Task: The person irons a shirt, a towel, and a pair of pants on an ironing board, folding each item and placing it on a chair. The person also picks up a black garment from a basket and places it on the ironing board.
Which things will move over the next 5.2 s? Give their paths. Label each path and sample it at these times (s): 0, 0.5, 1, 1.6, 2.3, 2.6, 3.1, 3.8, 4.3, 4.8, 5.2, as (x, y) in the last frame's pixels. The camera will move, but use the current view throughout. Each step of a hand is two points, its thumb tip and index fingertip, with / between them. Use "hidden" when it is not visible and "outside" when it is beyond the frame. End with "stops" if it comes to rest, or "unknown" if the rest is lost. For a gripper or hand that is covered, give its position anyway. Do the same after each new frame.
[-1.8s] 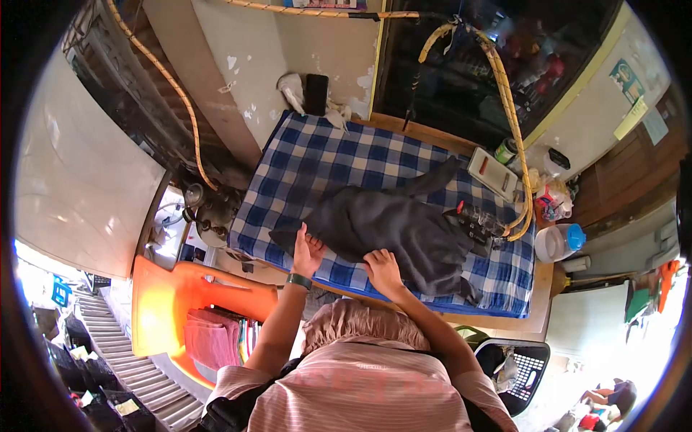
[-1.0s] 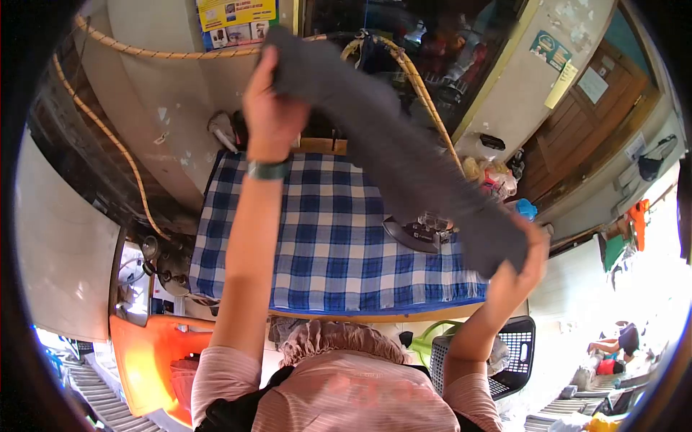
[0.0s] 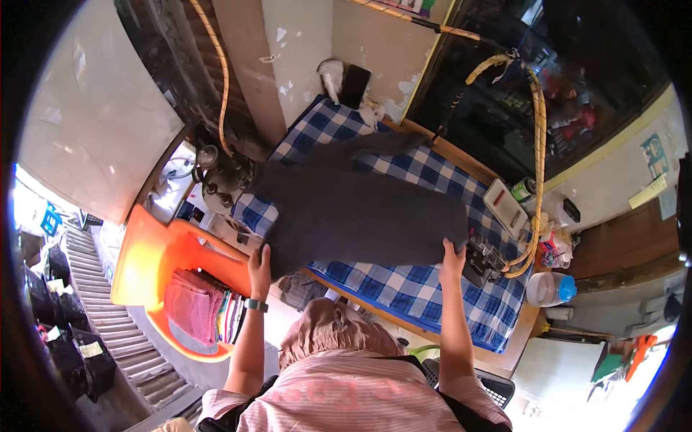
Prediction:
dark gray long-sleeved turtleneck shirt: (351, 214) (356, 232) (356, 225) (343, 219) (348, 212) (348, 212) (352, 233) (351, 213) (356, 212) (343, 211) (340, 208)
black steam iron: (481, 260) (481, 260) (475, 256) (445, 230) (299, 239) (385, 251) (482, 257) stops
left hand: (268, 245)/(269, 249) (283, 297)/(275, 293) (281, 223)/(270, 226) (255, 177)/(240, 175) (306, 156)/(301, 153) (260, 186)/(248, 180) (304, 302)/(297, 298) (274, 183)/(289, 176) (283, 204)/(273, 204) (302, 196)/(303, 185) (306, 212)/(304, 193)
right hand: (444, 238)/(454, 232) (445, 291)/(450, 290) (481, 252)/(487, 231) (446, 220)/(451, 222) (291, 243)/(301, 225) (383, 245)/(397, 244) (482, 247)/(490, 247) (447, 256)/(451, 255) (451, 249)/(453, 249) (404, 241)/(405, 234) (376, 214)/(388, 210)

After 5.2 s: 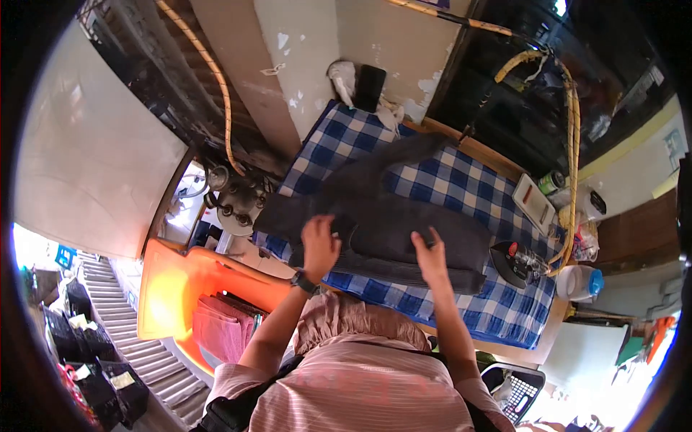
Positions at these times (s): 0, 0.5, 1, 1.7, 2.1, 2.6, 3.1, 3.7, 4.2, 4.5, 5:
dark gray long-sleeved turtleneck shirt: (373, 230) (397, 233) (393, 232) (383, 244) (384, 247) (380, 247) (374, 234) (385, 248) (394, 251) (408, 257) (347, 222)
left hand: (337, 238)/(333, 218) (363, 251)/(368, 230) (347, 170)/(342, 159) (322, 200)/(309, 206) (317, 193)/(308, 189) (382, 165)/(369, 156) (372, 292)/(385, 282) (339, 220)/(326, 219) (320, 194)/(316, 185) (414, 237)/(418, 217) (358, 215)/(386, 205)
right hand: (413, 234)/(423, 225) (452, 254)/(459, 240) (475, 223)/(477, 210) (477, 248)/(476, 240) (474, 259)/(475, 247) (454, 268)/(462, 255) (402, 271)/(393, 256) (474, 258)/(480, 252) (481, 263)/(492, 264) (466, 249)/(477, 257) (400, 225)/(403, 214)

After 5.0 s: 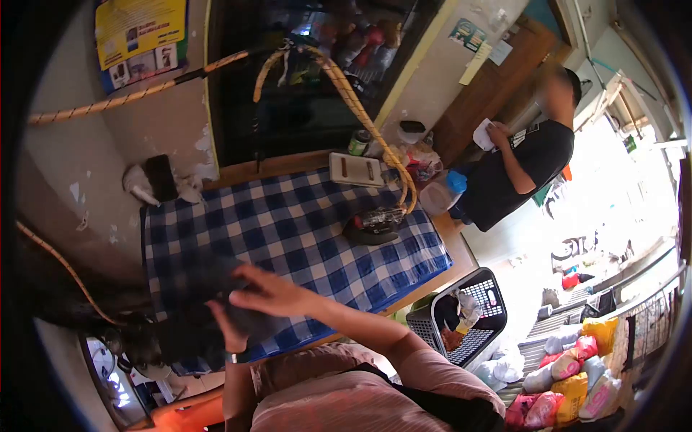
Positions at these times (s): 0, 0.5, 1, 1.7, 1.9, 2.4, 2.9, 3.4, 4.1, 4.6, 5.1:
dark gray long-sleeved turtleneck shirt: (211, 313) (212, 327) (211, 331) (300, 261) (314, 269) stops
black steam iron: (374, 226) (374, 226) (374, 226) (374, 226) (374, 226) (364, 221) (303, 259) (352, 202) (350, 207) stops
clear plastic drink cup: (424, 163) (424, 163) (424, 163) (424, 163) (424, 163) (424, 163) (424, 163) (424, 163) (434, 160) (475, 182) (514, 250)
left hand: (216, 300)/(230, 274) (170, 342)/(172, 320) (137, 351)/(132, 336) (278, 261)/(267, 249) (262, 269)/(264, 271) (317, 314)/(307, 320) (316, 326)/(309, 332) (339, 286)/(323, 273) (332, 278)/(320, 267) (325, 273)/(318, 267) (350, 271)/(345, 264)
right hand: (241, 291)/(239, 279) (232, 296)/(226, 285) (235, 309)/(249, 294) (347, 311)/(339, 302) (385, 257)/(376, 232) (364, 220)/(362, 209) (315, 261)/(314, 252) (355, 188)/(361, 167) (420, 165)/(433, 146) (472, 198)/(471, 183) (510, 268)/(529, 257)

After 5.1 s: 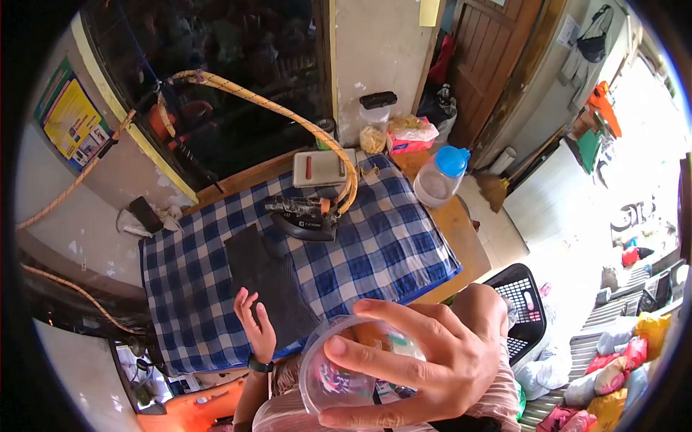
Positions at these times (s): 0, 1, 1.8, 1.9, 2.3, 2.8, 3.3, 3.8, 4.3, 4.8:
dark gray long-sleeved turtleneck shirt: (267, 286) (267, 286) (267, 286) (267, 286) (267, 286) (267, 286) (267, 288) (260, 322) outside outside
clear plastic drink cup: (351, 367) (354, 386) (368, 370) (367, 368) (372, 336) (414, 150) (411, 139) stops
left hand: (258, 303)/(255, 294) (253, 304)/(254, 296) (258, 300)/(260, 294) (259, 299)/(261, 294) (258, 298)/(260, 293) (236, 297)/(234, 292) (255, 319)/(245, 317) (227, 359)/(234, 354) outside outside
right hand: (349, 393)/(327, 415) (363, 386)/(351, 403) (376, 381)/(382, 356) (385, 381)/(382, 338) (388, 330)/(376, 261) (401, 153)/(410, 117) (377, 159)/(393, 140) (260, 330)/(263, 328) outside outside/(228, 429)

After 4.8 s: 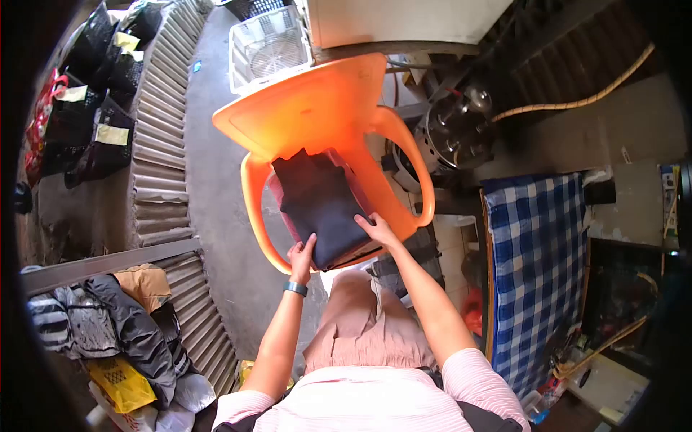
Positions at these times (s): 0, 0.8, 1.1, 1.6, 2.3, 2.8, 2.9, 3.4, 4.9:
dark gray long-sleeved turtleneck shirt: (322, 205) (339, 212) (339, 212) hidden hidden hidden hidden hidden hidden
dark navy pants with buttons: hidden hidden (420, 404) (420, 404) (417, 408) outside outside outside hidden
black garment with white patch: hidden hidden outside (422, 426) (412, 422) stops
rust-brown garment: hidden (388, 417) (388, 417) (388, 417) (388, 417) (388, 417) (388, 417) (416, 429) outside
left hand: (314, 233)/(315, 235) (336, 255)/(322, 252) (421, 328)/(416, 320) (437, 392)/(439, 385) (442, 376)/(443, 369) outside outside outside outside
right hand: (355, 216)/(367, 218) (405, 348)/(406, 346) (432, 417)/(432, 417) (413, 414)/(411, 415) (414, 415)/(409, 412) outside outside outside unknown

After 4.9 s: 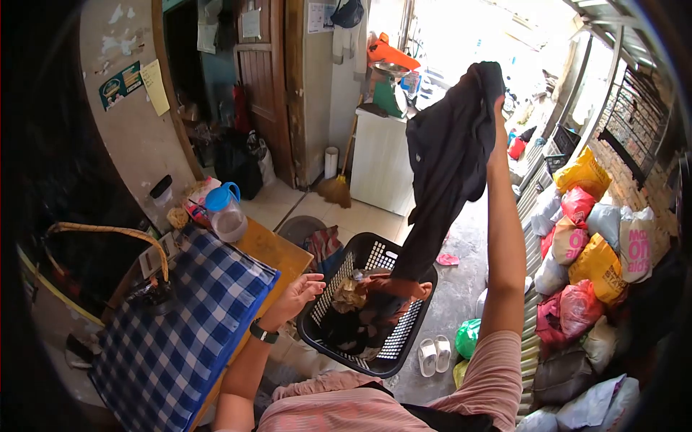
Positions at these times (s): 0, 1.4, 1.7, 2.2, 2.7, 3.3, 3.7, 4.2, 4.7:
dark navy pants with buttons: (449, 151) (362, 157) (336, 220) (383, 254) (329, 243) (355, 261) (317, 259) (312, 287) (306, 294)
left hand: (318, 284)/(322, 275) (300, 291)/(293, 262) (279, 195)/(285, 193) (381, 125)/(386, 101) (358, 147)/(375, 120) (337, 303)/(325, 270) (212, 266)/(204, 247) (211, 302)/(202, 273) (210, 303)/(198, 288)
right hand: (504, 97)/(473, 93) (386, 82)/(374, 77) (390, 128)/(374, 126) (410, 251)/(396, 233) (430, 228)/(456, 190) (369, 207)/(376, 189) (412, 193)/(415, 177) (410, 237)/(413, 231) (393, 262)/(397, 249)

